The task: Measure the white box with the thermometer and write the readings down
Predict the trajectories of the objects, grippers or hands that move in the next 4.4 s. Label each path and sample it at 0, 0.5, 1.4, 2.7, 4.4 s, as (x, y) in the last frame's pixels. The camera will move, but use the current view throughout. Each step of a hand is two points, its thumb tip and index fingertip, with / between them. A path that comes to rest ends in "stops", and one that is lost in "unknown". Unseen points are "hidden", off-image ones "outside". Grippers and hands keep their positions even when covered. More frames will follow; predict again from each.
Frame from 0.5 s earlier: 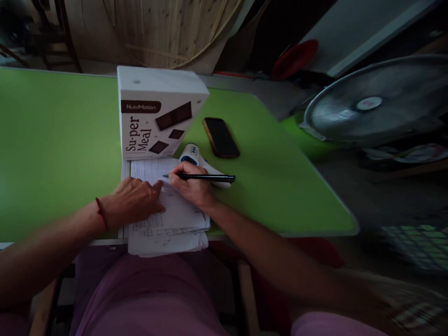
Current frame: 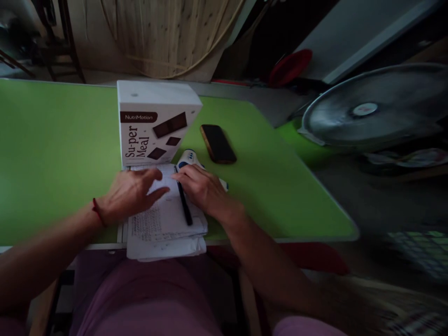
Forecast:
white Super Meal box: (155, 124) (155, 128) (156, 134) (159, 133) (154, 124)
white and blue infrared thermometer: (196, 164) (197, 168) (192, 138) (186, 145) (200, 168)
right hand: (182, 178)/(169, 179) (188, 174)/(194, 163) (179, 140)/(178, 147) (175, 147)/(172, 155) (187, 176)/(189, 160)

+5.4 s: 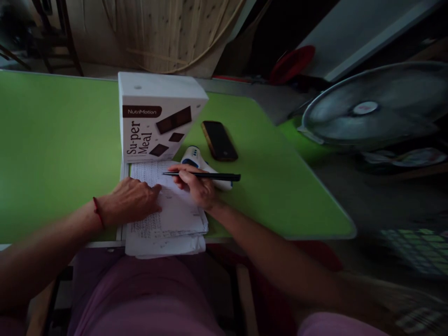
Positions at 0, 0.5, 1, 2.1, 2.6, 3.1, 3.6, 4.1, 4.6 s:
right hand: (177, 170)/(168, 174) (168, 179)/(168, 180) (168, 179)/(168, 181) (170, 177)/(171, 180) stops

